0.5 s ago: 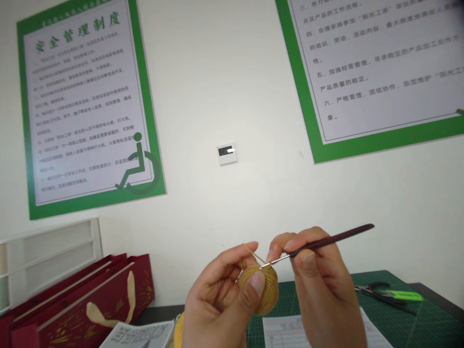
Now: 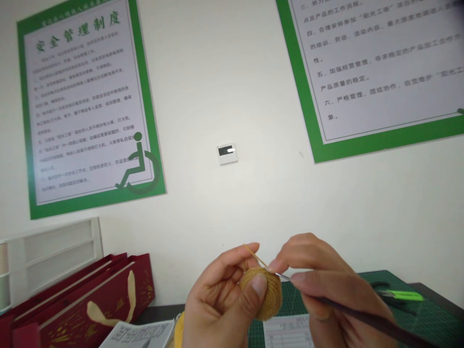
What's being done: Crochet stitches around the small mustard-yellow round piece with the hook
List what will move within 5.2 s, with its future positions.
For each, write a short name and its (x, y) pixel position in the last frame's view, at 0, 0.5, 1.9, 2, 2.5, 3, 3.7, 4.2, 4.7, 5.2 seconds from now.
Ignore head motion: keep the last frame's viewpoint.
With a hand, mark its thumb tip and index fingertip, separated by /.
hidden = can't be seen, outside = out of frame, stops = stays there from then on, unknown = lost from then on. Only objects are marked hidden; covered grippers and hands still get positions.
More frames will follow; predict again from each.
crochet hook with dark maroon handle: (334, 305) (314, 304) (346, 277) (339, 253) (311, 254) (334, 248) (278, 278) (270, 266) (289, 249) (316, 303)
small mustard-yellow round crochet piece: (265, 293) (267, 295) (278, 308) (273, 311) (269, 287) (262, 288) (265, 291) (256, 280) (266, 290) (276, 306)
left hand: (270, 276)/(253, 250) (269, 276)/(251, 242) (275, 288)/(268, 252) (270, 290)/(266, 257) (276, 279)/(256, 246) (270, 271)/(252, 247) (275, 276)/(255, 246) (270, 270)/(248, 241) (272, 276)/(253, 248) (274, 285)/(263, 246)
right hand: (302, 287)/(294, 287) (285, 284)/(281, 290) (312, 269)/(305, 270) (324, 252)/(310, 260) (290, 257)/(281, 261) (312, 253)/(300, 257) (289, 286)/(281, 288) (273, 276)/(266, 282) (286, 239)/(283, 266) (294, 287)/(287, 288)

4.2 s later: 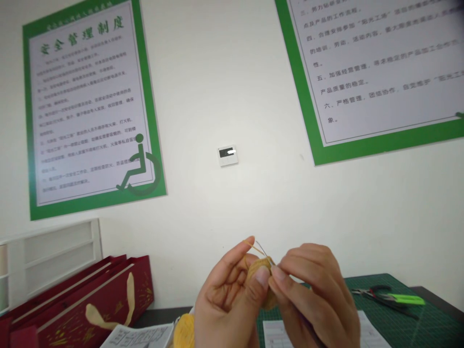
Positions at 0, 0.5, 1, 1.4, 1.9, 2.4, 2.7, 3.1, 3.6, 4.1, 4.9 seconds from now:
crochet hook with dark maroon handle: (274, 266) (292, 250) (320, 301) (305, 250) (321, 245) (358, 291) (281, 279) (275, 270) (296, 244) (283, 269) (302, 250)
small mustard-yellow round crochet piece: (261, 280) (271, 289) (280, 305) (278, 305) (270, 287) (270, 291) (271, 294) (264, 286) (268, 290) (270, 285) (273, 288)
left hand: (275, 270)/(252, 242) (277, 276)/(257, 248) (278, 285)/(267, 246) (277, 287)/(268, 252) (275, 274)/(258, 248) (276, 275)/(259, 250) (281, 280)/(261, 248) (277, 274)/(254, 243) (272, 272)/(256, 249) (285, 276)/(261, 244) (281, 277)/(262, 248)
right hand: (277, 276)/(271, 282) (289, 240)/(286, 267) (299, 286)/(292, 288) (308, 240)/(299, 264) (309, 250)/(297, 253) (310, 281)/(303, 279) (297, 281)/(286, 293) (276, 277)/(276, 288) (296, 237)/(288, 265) (283, 273)/(281, 290) (292, 251)/(282, 258)

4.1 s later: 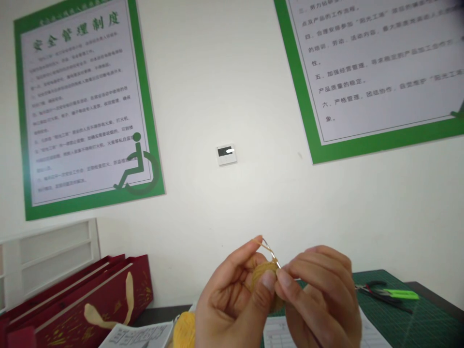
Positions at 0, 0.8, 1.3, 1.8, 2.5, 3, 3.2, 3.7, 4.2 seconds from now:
crochet hook with dark maroon handle: (279, 268) (298, 249) (322, 244) (281, 282) (302, 296) (289, 249) (331, 280) (349, 273) (302, 250)
small mustard-yellow round crochet piece: (267, 283) (269, 286) (266, 288) (269, 291) (261, 281) (270, 287) (264, 283) (279, 305) (272, 285)
left hand: (281, 275)/(258, 243) (278, 275)/(259, 247) (274, 274)/(257, 250) (280, 279)/(260, 250) (279, 271)/(252, 242) (275, 274)/(256, 247) (275, 269)/(253, 244) (272, 283)/(267, 250) (281, 275)/(263, 250)
right hand: (280, 271)/(277, 288) (288, 249)/(279, 257) (311, 250)/(298, 254) (293, 288)/(283, 294) (281, 277)/(276, 282) (286, 239)/(285, 264) (279, 263)/(280, 272) (317, 267)/(305, 268) (291, 250)/(281, 256)

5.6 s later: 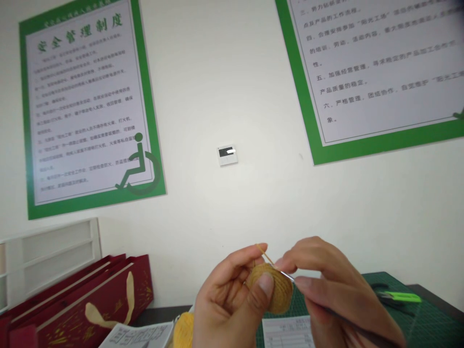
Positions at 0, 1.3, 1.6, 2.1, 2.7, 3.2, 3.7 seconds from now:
crochet hook with dark maroon handle: (330, 309) (340, 310) (342, 313) (357, 299) (352, 270) (317, 258) (319, 246)
small mustard-yellow round crochet piece: (273, 288) (280, 303) (277, 296) (268, 293) (269, 301) (276, 284) (280, 292)
left hand: (278, 276)/(261, 250) (271, 280)/(264, 250) (274, 273)/(262, 250) (274, 265)/(257, 251) (264, 267)/(254, 252) (276, 276)/(253, 248) (277, 277)/(257, 248)
right hand: (304, 288)/(298, 292) (317, 302)/(309, 287) (318, 311)/(308, 294) (303, 287)/(289, 282) (303, 274)/(297, 281) (288, 260)/(282, 261) (310, 251)/(295, 254)

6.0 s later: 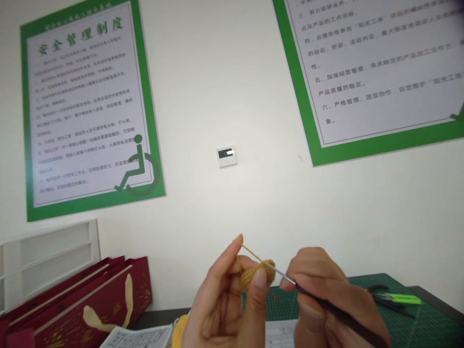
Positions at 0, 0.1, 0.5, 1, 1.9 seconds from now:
crochet hook with dark maroon handle: (326, 305) (349, 298) (286, 253) (319, 297) (307, 248)
right hand: (298, 290)/(293, 280) (310, 278)/(301, 274) (280, 246)/(280, 268) (291, 283)/(284, 283) (297, 251)/(286, 255)

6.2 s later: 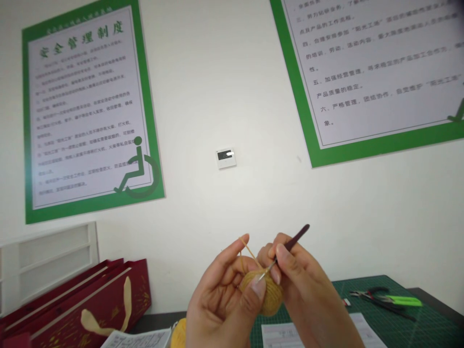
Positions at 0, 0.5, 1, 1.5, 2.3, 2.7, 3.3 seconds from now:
crochet hook with dark maroon handle: (284, 250) (284, 280) (305, 252) (308, 250) (324, 321) (331, 317) (321, 322)
small mustard-yellow round crochet piece: (264, 292) (275, 303) (276, 315) (263, 294) (266, 300) (270, 304) (272, 307)
left hand: (268, 276)/(245, 239) (283, 292)/(262, 243) (272, 292)/(266, 251) (267, 278)/(251, 248) (265, 282)/(252, 248) (266, 284)/(255, 249) (266, 283)/(257, 249)
right hand: (279, 242)/(280, 270) (285, 288)/(284, 300) (308, 241)/(297, 266) (297, 256)/(287, 261) (303, 306)/(288, 301) (311, 309)/(305, 294) (311, 320)/(295, 302)

